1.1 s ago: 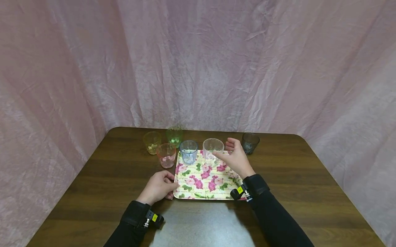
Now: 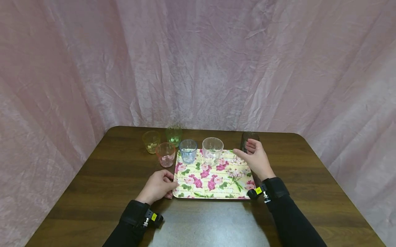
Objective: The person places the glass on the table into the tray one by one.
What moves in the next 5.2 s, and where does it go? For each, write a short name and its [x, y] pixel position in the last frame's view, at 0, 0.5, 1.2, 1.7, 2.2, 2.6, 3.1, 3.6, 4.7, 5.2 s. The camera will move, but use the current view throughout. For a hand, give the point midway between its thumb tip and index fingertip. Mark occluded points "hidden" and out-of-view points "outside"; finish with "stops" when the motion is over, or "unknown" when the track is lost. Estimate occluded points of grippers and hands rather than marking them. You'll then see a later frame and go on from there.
right hand: [240, 145] [249, 146] [255, 145] [253, 142] [252, 140] [250, 139] [249, 139] [249, 139] [251, 135] [250, 134]

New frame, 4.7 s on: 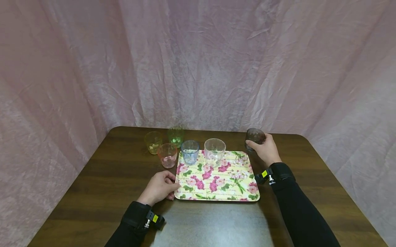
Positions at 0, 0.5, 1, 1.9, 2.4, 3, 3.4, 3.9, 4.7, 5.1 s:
dark gray glass: [254, 139] [254, 138] [254, 138] [251, 141] [248, 145] [242, 150] [241, 152] stops
right hand: [253, 136] [253, 135] [252, 135] [249, 139] [245, 142] [240, 148] [239, 150] stops

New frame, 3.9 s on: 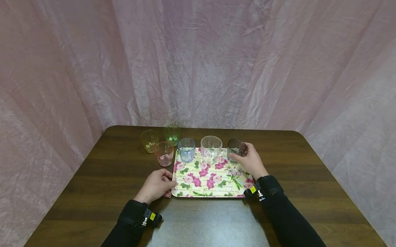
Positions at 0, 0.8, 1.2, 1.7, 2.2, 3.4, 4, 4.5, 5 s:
left hand: [174, 181] [174, 181] [172, 179] [163, 161] [157, 151] [163, 153] [163, 152] stops
right hand: [234, 149] [233, 149] [234, 148] [240, 146] [249, 146] [248, 177] stops

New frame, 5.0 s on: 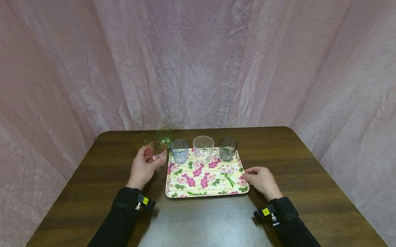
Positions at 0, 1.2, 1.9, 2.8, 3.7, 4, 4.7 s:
pink glass: [157, 153] [166, 145] [175, 143] [193, 142] [214, 146] [218, 149] [227, 159]
left hand: [156, 152] [164, 144] [173, 141] [191, 139] [211, 145] [216, 149] [225, 158]

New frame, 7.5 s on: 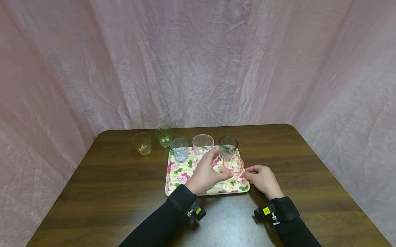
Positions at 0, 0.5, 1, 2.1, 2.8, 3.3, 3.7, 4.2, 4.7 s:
left hand: [224, 162] [219, 158] [211, 152] [177, 133] [158, 124] [144, 119] [136, 124] [134, 130] [137, 136]

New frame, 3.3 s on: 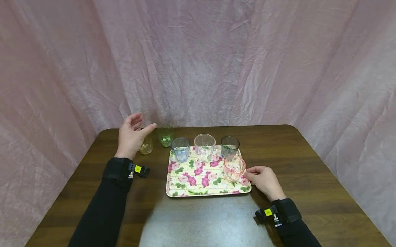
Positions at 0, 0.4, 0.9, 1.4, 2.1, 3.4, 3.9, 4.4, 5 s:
yellow glass: [145, 145] [145, 145] [145, 145] [145, 145] [144, 143] [141, 140] [142, 135] [146, 129] [151, 127]
left hand: [146, 118] [138, 123] [135, 129] [139, 135] [142, 139] [142, 137] [142, 131] [146, 126] [150, 124]

